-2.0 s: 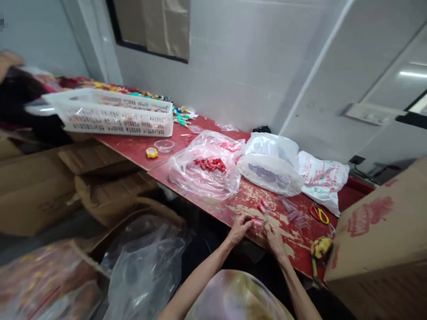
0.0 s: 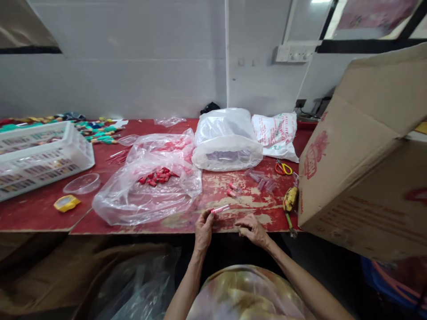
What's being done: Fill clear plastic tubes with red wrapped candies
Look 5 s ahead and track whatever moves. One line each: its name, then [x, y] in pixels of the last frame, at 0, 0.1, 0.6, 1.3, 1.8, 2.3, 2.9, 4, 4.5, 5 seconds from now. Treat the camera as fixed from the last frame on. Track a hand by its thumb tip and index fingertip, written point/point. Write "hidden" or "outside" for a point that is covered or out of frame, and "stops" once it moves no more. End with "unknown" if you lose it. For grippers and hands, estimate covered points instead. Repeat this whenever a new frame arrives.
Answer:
clear tube with red candy: [220, 210] [219, 207] [220, 208] [222, 208] [222, 209] [230, 217] [236, 217] [238, 221] [233, 222] [228, 222]
left hand: [214, 212]/[213, 209] [214, 212]/[212, 208] [216, 212]/[214, 209] [216, 212]/[215, 209] [216, 212]/[215, 209] [225, 214]/[225, 213] [231, 214]/[232, 213] [231, 221]/[232, 219] unknown
right hand: [241, 230]/[234, 227] [241, 229]/[234, 226] [240, 230]/[235, 228] [241, 230]/[236, 229] [240, 231]/[236, 229] [238, 217]/[234, 215] [245, 211]/[244, 223] unknown

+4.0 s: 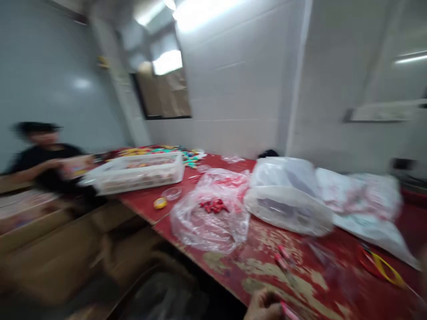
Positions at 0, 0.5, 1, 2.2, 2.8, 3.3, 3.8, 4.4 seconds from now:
clear tube with red candy: [289, 312] [282, 308] [275, 304] [255, 244] [255, 248] stops
clear tube with red candy: [282, 263] [282, 263] [282, 263] [283, 262] [280, 284] [278, 281] [286, 281] [281, 275]

